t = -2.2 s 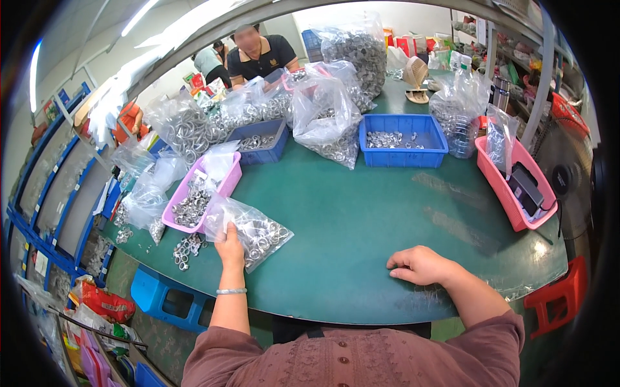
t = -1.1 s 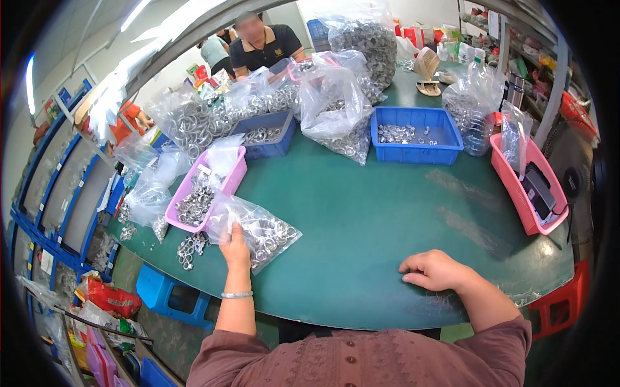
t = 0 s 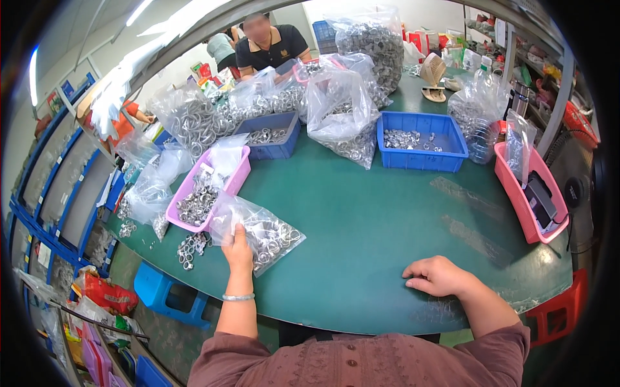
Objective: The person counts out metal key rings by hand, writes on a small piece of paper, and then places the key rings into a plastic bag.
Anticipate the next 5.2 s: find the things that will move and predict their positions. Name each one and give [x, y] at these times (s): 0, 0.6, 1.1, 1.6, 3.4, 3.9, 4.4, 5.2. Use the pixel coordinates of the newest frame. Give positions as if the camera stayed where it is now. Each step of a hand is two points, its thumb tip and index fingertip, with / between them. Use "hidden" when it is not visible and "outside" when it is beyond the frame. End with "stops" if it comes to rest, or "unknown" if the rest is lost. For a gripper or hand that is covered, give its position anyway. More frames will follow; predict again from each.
clear plastic bag of metal key rings: [263, 233] [265, 232] [271, 228] [277, 222] [261, 231] [262, 231] [259, 228] [267, 231]
left hand: [238, 223]/[241, 218] [240, 219]/[242, 214] [248, 216]/[248, 209] [256, 209]/[251, 209] [238, 220]/[239, 215] [240, 220]/[240, 213] [238, 214]/[238, 208] [245, 218]/[242, 212]
right hand: [409, 285]/[405, 276] [425, 278]/[422, 270] [455, 297]/[464, 275] [458, 287]/[469, 266] [460, 297]/[467, 283] [462, 296]/[469, 282] [459, 297]/[465, 284] [422, 269]/[423, 252]

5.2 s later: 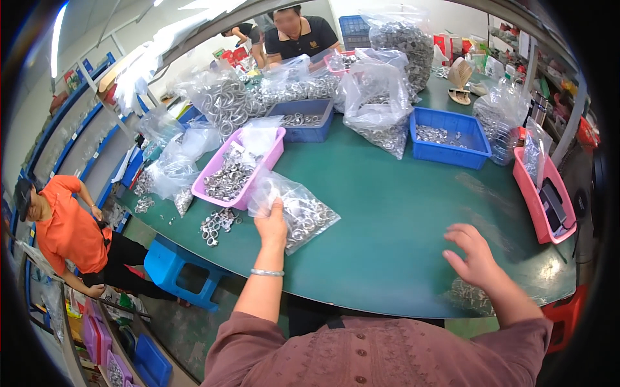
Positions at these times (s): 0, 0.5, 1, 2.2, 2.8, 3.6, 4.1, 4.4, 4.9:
clear plastic bag of metal key rings: [297, 212] [302, 217] [304, 219] [302, 225] stops
left hand: [278, 197]/[274, 191] [283, 201]/[278, 192] [284, 203]/[282, 193] [288, 206]/[280, 196] stops
right hand: [448, 255]/[450, 238] [303, 190]/[262, 164] [287, 196]/[261, 189] [289, 204]/[281, 199] [289, 204]/[286, 195] unknown

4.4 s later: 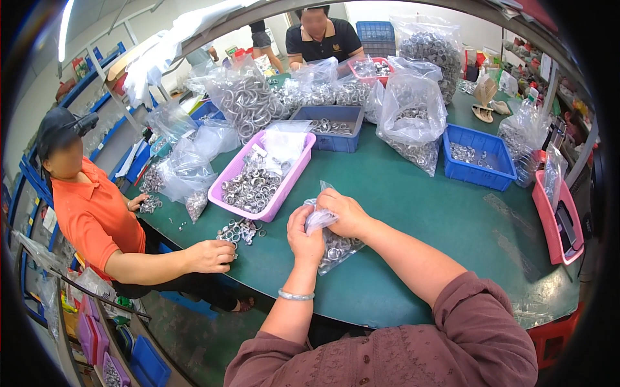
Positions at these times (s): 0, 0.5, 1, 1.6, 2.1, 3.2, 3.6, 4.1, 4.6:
clear plastic bag of metal key rings: [333, 241] [334, 241] [336, 241] [345, 243] [337, 247] [339, 252] [306, 266] [266, 269] [252, 263]
left hand: [318, 219]/[312, 208] [318, 221]/[313, 206] [316, 224]/[304, 204] [329, 227]/[327, 208] [313, 246]/[318, 232] [324, 256]/[327, 244] [293, 261]/[303, 256] [256, 263]/[265, 255] [234, 253]/[246, 254]
right hand: [319, 218]/[318, 207] [320, 218]/[318, 208] [324, 217]/[315, 210] [338, 222]/[327, 216] [372, 209]/[370, 187] [382, 222]/[391, 200] [387, 217]/[395, 196] unknown

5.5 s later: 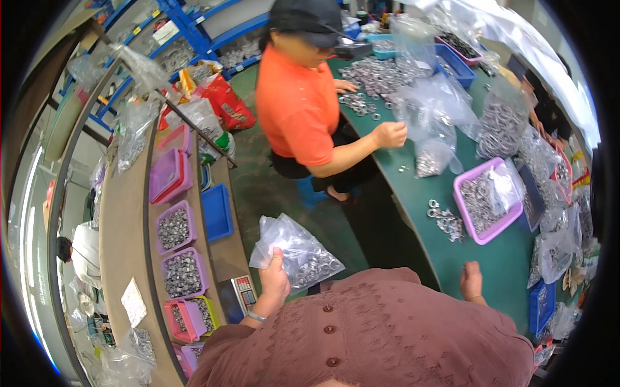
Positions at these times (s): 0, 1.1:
clear plastic bag of metal key rings: [298, 255] [193, 129]
left hand: [276, 248]/[275, 239] [176, 124]/[184, 122]
right hand: [463, 271]/[464, 265] [315, 190]/[319, 187]

